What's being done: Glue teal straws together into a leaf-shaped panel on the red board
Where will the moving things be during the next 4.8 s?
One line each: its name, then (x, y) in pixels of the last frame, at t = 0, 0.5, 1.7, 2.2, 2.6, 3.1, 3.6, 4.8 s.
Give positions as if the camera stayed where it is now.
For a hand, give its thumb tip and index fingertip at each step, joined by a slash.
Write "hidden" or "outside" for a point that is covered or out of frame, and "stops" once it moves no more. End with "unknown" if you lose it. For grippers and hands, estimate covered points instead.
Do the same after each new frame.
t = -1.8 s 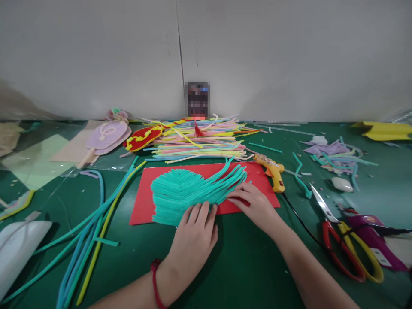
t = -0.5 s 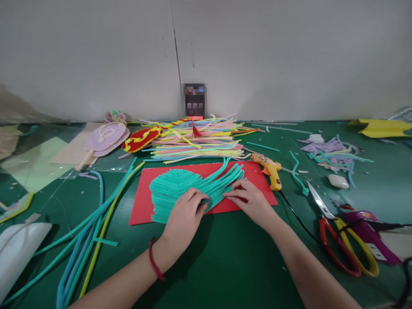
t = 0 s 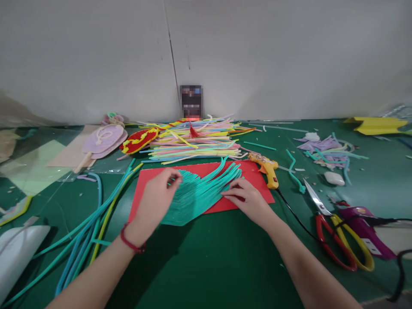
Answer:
teal leaf-shaped straw panel: (190, 194) (187, 195) (187, 192) (186, 192) (186, 192) (186, 192) (185, 186) (184, 185)
left hand: (178, 179)/(179, 180) (164, 171)/(168, 154) (205, 229)/(211, 209) (210, 228)/(210, 208) (211, 226)/(209, 206) (209, 219)/(208, 203) (199, 200)/(205, 198) (205, 205)/(206, 199)
right hand: (227, 194)/(220, 195) (227, 194)/(220, 195) (227, 194)/(221, 195) (224, 195)/(218, 194) (222, 196)/(217, 194) (221, 196)/(218, 196) stops

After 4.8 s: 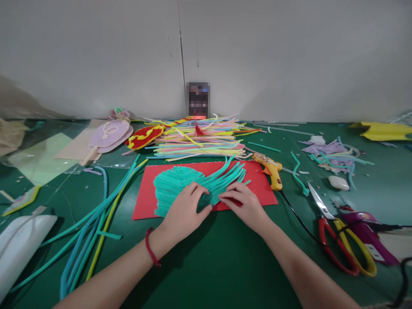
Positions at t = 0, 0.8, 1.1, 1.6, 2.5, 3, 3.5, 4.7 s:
teal leaf-shaped straw panel: (188, 182) (190, 184) (190, 181) (193, 188) (194, 192) (193, 194) (196, 194) (204, 184)
left hand: (208, 203)/(209, 197) (211, 204)/(210, 194) (203, 200)/(203, 190) (154, 179)/(154, 170) (150, 180)/(151, 170) (147, 181)/(151, 175) (156, 181)/(156, 182) (190, 159)/(188, 154)
right hand: (223, 197)/(218, 198) (244, 181)/(247, 187) (264, 175)/(265, 164) (274, 178)/(275, 165) (248, 178)/(246, 168) (246, 179)/(245, 169) (246, 179)/(244, 170) (287, 166)/(271, 160)

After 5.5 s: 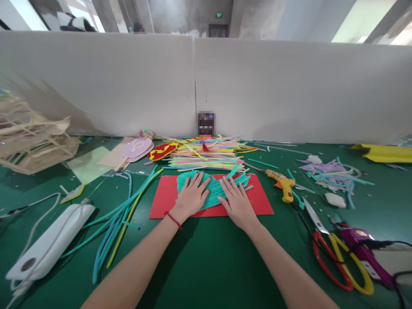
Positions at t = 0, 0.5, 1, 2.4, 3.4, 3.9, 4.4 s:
right hand: (218, 198)/(217, 181) (215, 196)/(214, 179) (213, 196)/(215, 180) (220, 192)/(217, 187) (221, 191)/(217, 185) (231, 185)/(229, 186) (250, 181)/(253, 175)

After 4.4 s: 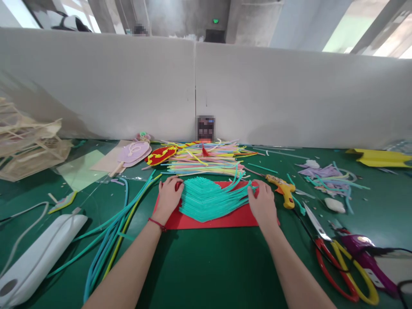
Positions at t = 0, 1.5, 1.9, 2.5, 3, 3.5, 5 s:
yellow hot glue gun: (285, 188) hidden hidden (280, 175) (286, 181) stops
red fan with yellow trim and tassel: (161, 155) (161, 155) (161, 155) (161, 155) (161, 155) (161, 155) (150, 148)
left hand: (181, 183)/(184, 183) (181, 184)/(184, 184) (181, 185)/(185, 184) (182, 185)/(186, 184) (180, 184)/(182, 179) (179, 184)/(183, 181) (150, 151)/(154, 149)

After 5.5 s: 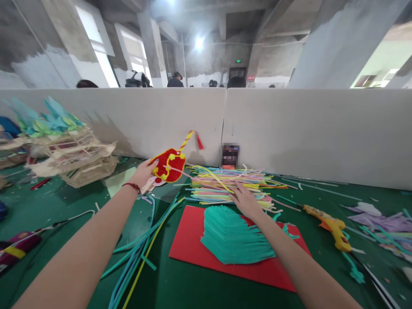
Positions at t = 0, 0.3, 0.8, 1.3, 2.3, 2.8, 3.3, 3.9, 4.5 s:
red fan with yellow trim and tassel: (169, 166) (165, 172) (158, 184) stops
pink pen: hidden hidden hidden hidden (200, 167) (197, 168) (198, 161) (267, 235) (270, 254)
right hand: (231, 195)/(228, 188) (231, 195)/(228, 189) (230, 191)/(228, 188) (225, 176)/(221, 174) (200, 179)/(202, 178) (202, 170)/(203, 166) (204, 166)/(202, 166) (259, 222)/(250, 213) (261, 243)/(255, 232)

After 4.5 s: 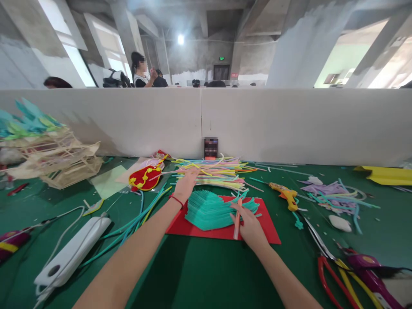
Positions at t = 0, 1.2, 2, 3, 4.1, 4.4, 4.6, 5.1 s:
teal leaf-shaped straw panel: (214, 210) (217, 215) (217, 217) (233, 210) (219, 219) (219, 220) (219, 219) (218, 222)
pink pen: (238, 220) hidden (267, 222) hidden (232, 219) (251, 205) (265, 204) (258, 206)
left hand: (194, 181)/(200, 170) (185, 206)/(191, 196) (190, 200)/(191, 195) (208, 193)/(206, 188) (211, 222)/(214, 208) (204, 214)/(204, 201) (194, 204)/(194, 200) (197, 208)/(194, 201)

